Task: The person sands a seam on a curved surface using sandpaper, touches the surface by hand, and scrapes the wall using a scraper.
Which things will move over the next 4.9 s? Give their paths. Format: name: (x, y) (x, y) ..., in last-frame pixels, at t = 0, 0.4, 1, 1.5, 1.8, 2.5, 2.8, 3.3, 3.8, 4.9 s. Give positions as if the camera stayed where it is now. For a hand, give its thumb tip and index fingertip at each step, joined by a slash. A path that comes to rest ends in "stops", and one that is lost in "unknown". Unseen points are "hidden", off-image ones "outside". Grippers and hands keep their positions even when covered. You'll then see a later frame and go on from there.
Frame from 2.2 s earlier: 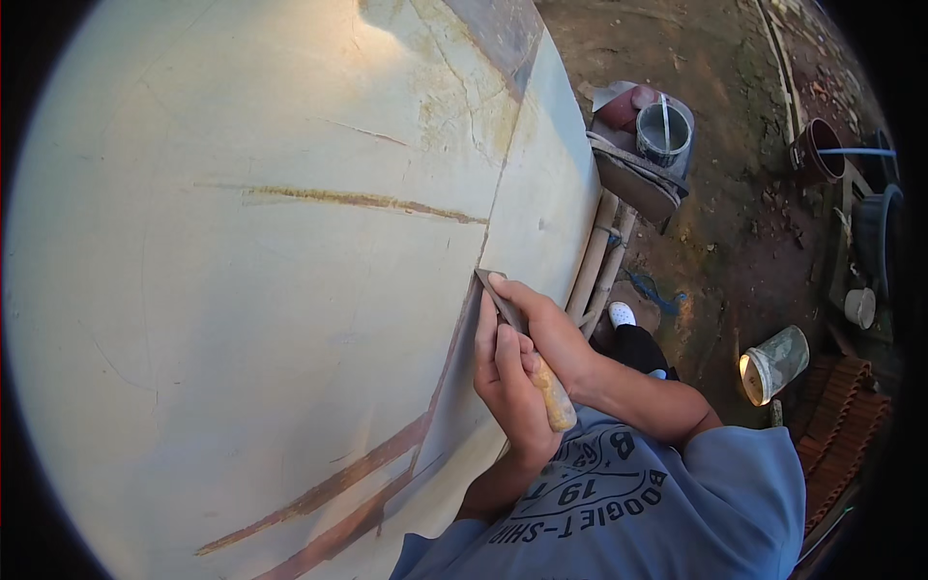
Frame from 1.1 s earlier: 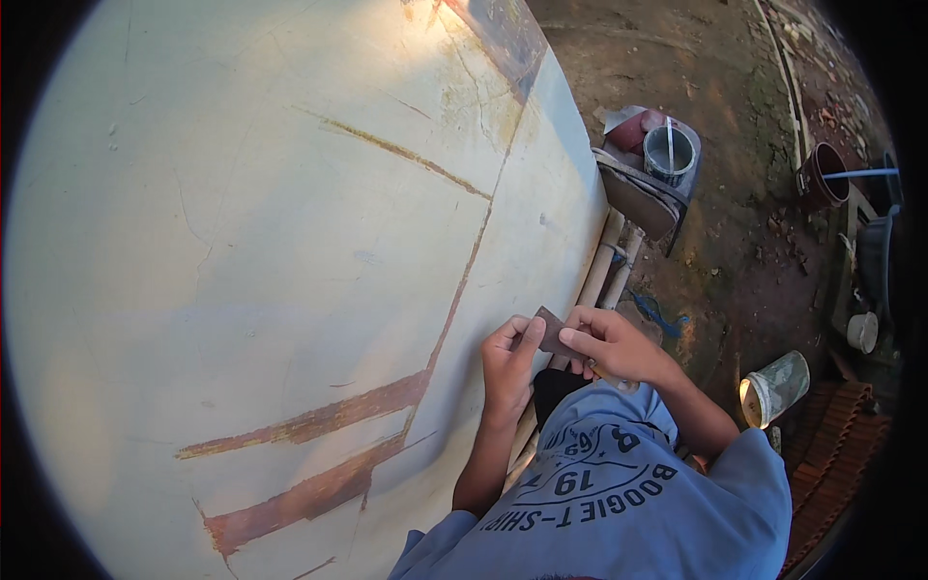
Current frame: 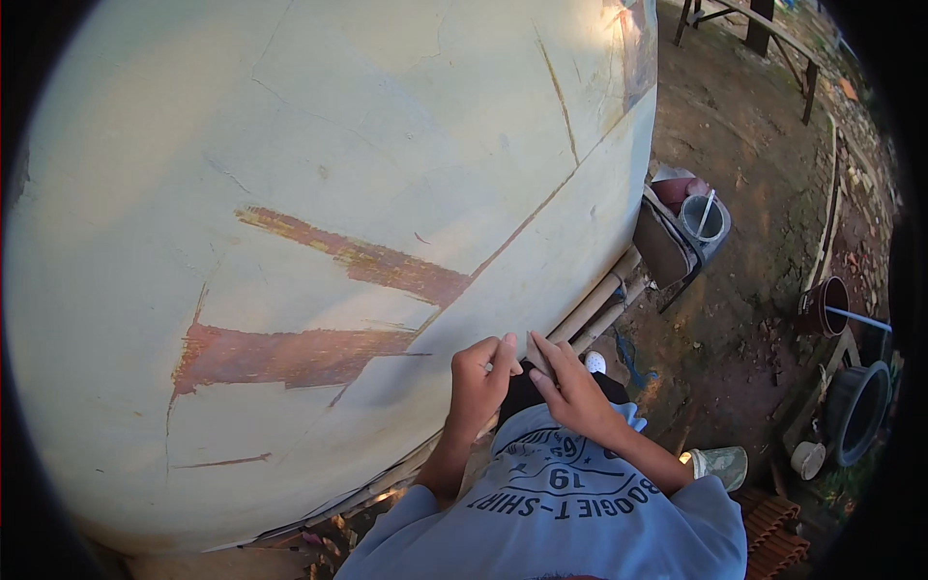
metal scraper with wooden handle: (544, 362) (575, 343) (609, 394) (667, 368) (650, 341) (561, 250) (544, 250) (545, 245) (543, 248) (563, 222)
left hand: (515, 338)/(507, 366) (344, 393)/(373, 384) (466, 295)/(433, 254) (502, 289)/(450, 268) (507, 305)/(466, 286) (535, 291)/(540, 245) (543, 278)/(547, 231) (541, 290)/(543, 242) (548, 322)/(540, 255) (495, 315)/(513, 258)
right hand: (537, 375)/(542, 337) (571, 330)/(574, 307) (618, 350)/(611, 343) (677, 346)/(678, 327) (655, 318)/(653, 297) (566, 273)/(565, 228) (546, 274)/(549, 231) (543, 273)/(551, 226) (546, 280)/(546, 228) (564, 259)/(565, 208)

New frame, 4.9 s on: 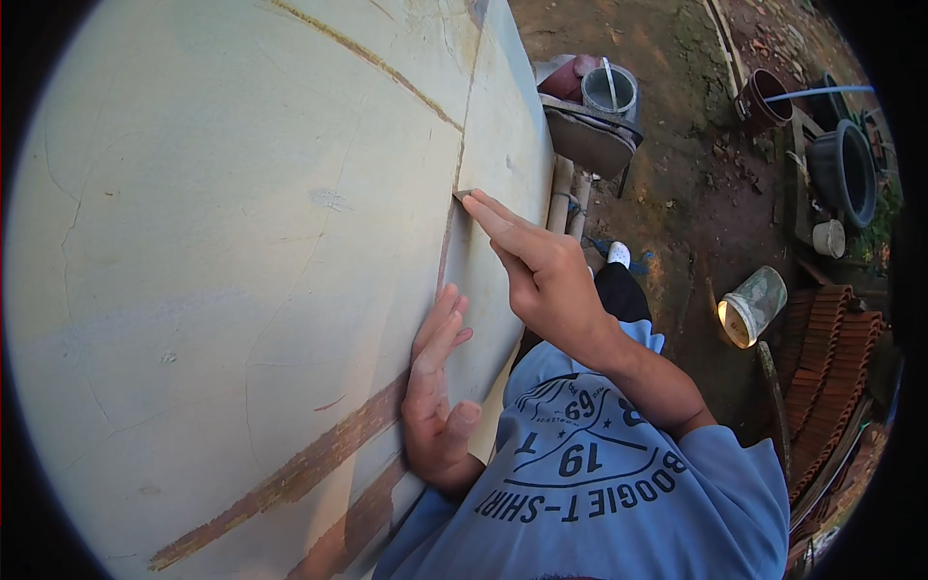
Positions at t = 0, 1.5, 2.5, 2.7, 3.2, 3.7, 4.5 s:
metal scraper with wooden handle: (481, 217) (488, 203) (484, 163) (477, 159) (481, 172) (484, 189) (487, 186)
left hand: (479, 406)/(453, 311) (541, 290)/(486, 205) (472, 375)/(440, 275) (463, 378)/(432, 276) unknown
right hand: (509, 257)/(473, 201) (504, 240)/(476, 182) (515, 205)/(472, 146) (507, 205)/(462, 138) (509, 233)/(470, 164) (517, 245)/(469, 181) (516, 238)/(469, 174)

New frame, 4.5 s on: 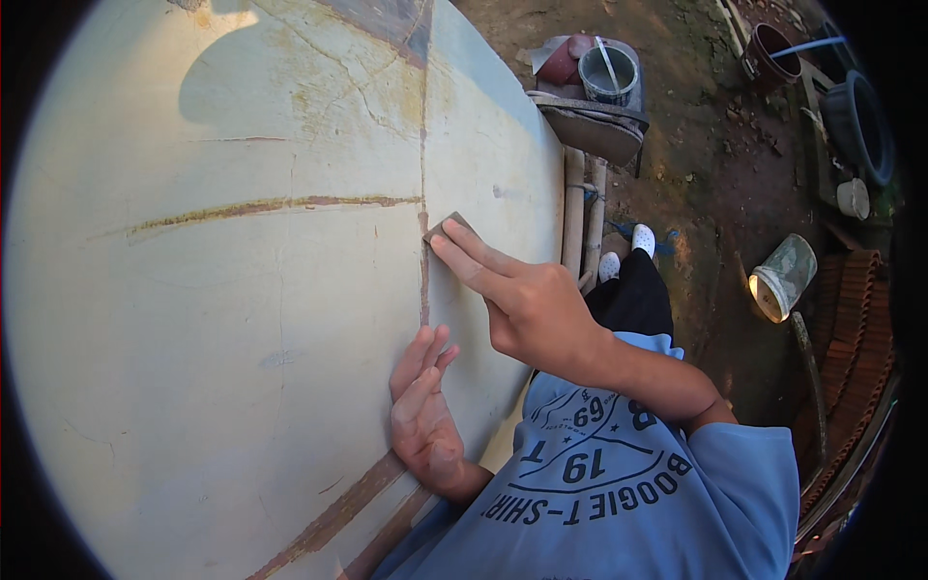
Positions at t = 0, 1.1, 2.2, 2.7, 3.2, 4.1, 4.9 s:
metal scraper with wooden handle: (464, 246) (475, 275) (555, 354) (568, 396) (552, 419) (528, 390) (494, 386)
left hand: (443, 451)/(423, 359) (451, 415)/(436, 337) (522, 345)/(546, 320) (537, 399)/(551, 378) (523, 420)/(541, 405) (510, 396)/(524, 383) (476, 391)/(498, 368)
right hand: (504, 292)/(441, 242) (511, 295)/(470, 258) (767, 271)/(744, 341) (610, 272)/(606, 257) (593, 282)/(547, 287) (528, 387)/(530, 385) (466, 383)/(488, 378)

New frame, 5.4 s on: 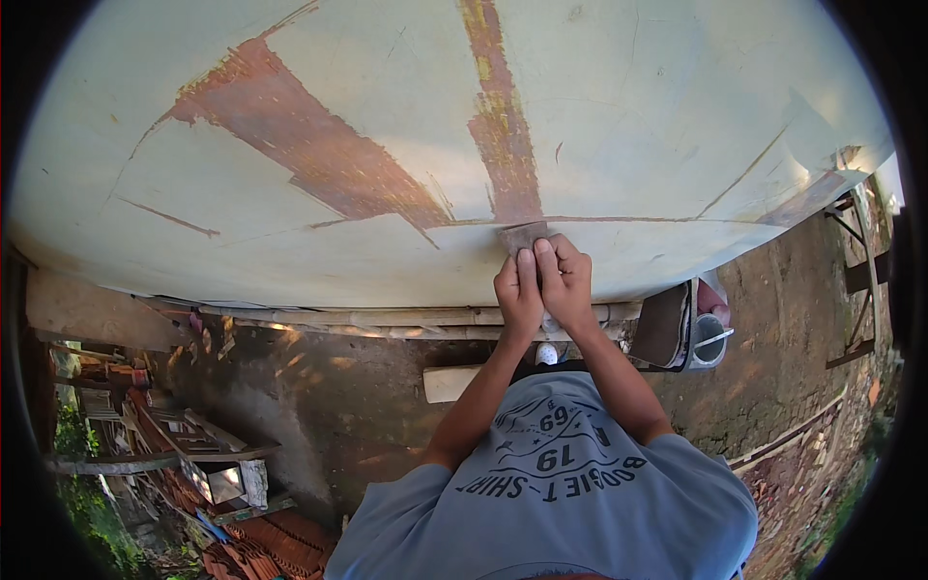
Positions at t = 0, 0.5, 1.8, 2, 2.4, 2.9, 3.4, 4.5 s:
left hand: (525, 247)/(539, 268) (523, 245)/(539, 266) (519, 244)/(537, 260) (518, 231)/(536, 249) (516, 234)/(535, 252) (513, 233)/(532, 251) (518, 234)/(533, 253) (516, 234)/(528, 258)
right hand: (538, 241)/(540, 258) (538, 236)/(541, 260) (535, 230)/(533, 254) (538, 222)/(536, 246) (535, 223)/(534, 249) (539, 220)/(540, 246) (534, 225)/(535, 252) (534, 229)/(532, 255)

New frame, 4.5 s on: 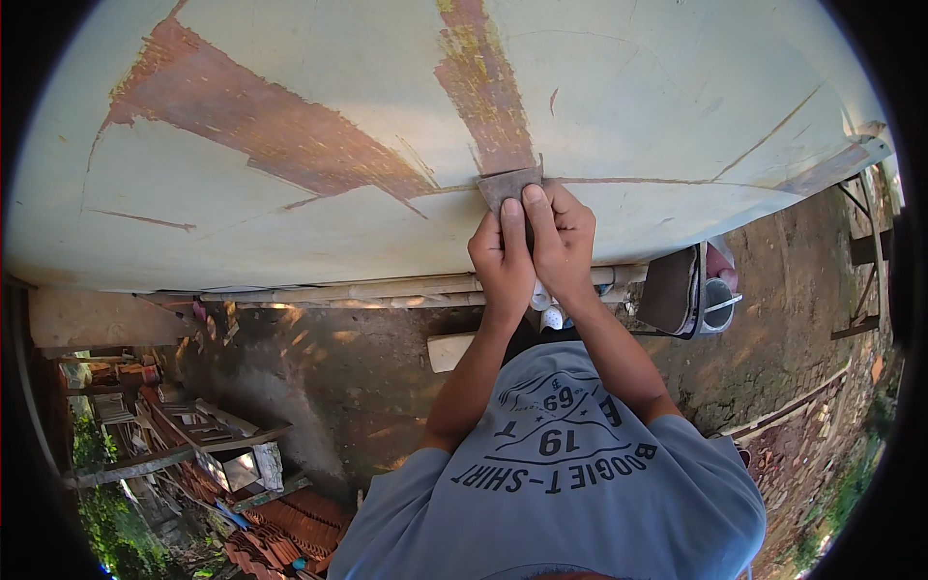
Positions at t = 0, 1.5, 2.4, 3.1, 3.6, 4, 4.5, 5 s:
metal scraper with wooden handle: (526, 228) (527, 226) (524, 223) (523, 222) (526, 207) (526, 215) (523, 200) (525, 212)
left hand: (511, 203)/(526, 228) (508, 194)/(525, 225) (504, 185)/(528, 206) (503, 187)/(523, 216) (509, 170)/(526, 206) (509, 169)/(527, 207) (499, 158)/(520, 196) (512, 171)/(531, 205)
right hand: (531, 196)/(531, 225) (532, 183)/(531, 215) (529, 172)/(529, 210) (525, 178)/(523, 208) (534, 157)/(526, 198) (534, 156)/(528, 198) (531, 141)/(528, 187) (534, 156)/(529, 197)

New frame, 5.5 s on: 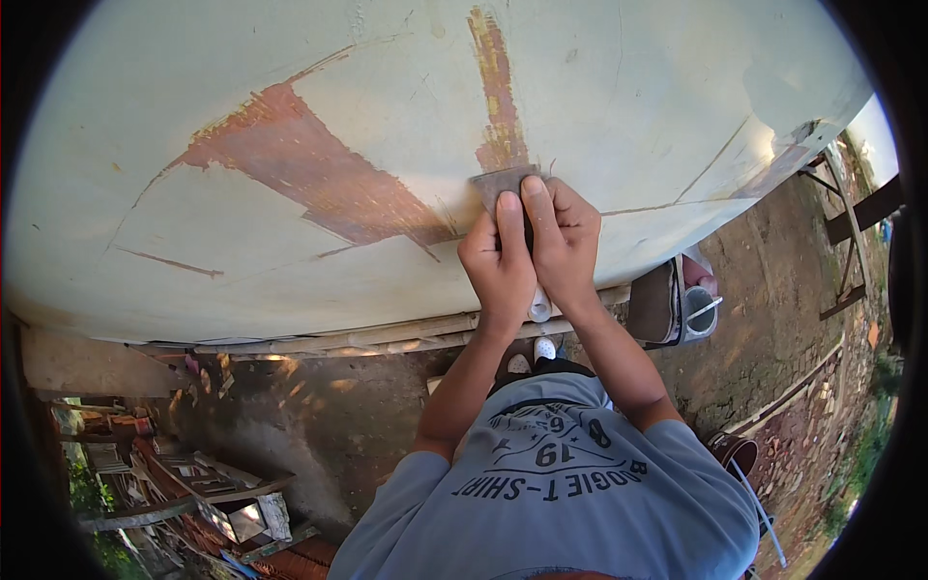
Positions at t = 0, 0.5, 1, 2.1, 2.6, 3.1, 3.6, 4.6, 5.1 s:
metal scraper with wooden handle: (525, 232) (527, 257) (519, 236) (525, 241) (518, 212) (524, 235) (519, 207) (515, 215) (520, 221)
left hand: (508, 201)/(522, 233) (512, 223)/(526, 248) (503, 207)/(518, 242) (510, 200)/(527, 229) (499, 170)/(523, 206) (505, 195)/(526, 230) (495, 166)/(525, 198) (494, 172)/(520, 211) (497, 178)/(523, 210)
right hand: (529, 185)/(528, 222) (529, 211)/(526, 244) (525, 189)/(523, 226) (529, 187)/(524, 225) (525, 159)/(518, 200) (527, 179)/(523, 220) (526, 149)/(525, 199) (520, 155)/(518, 201) (525, 159)/(520, 202)

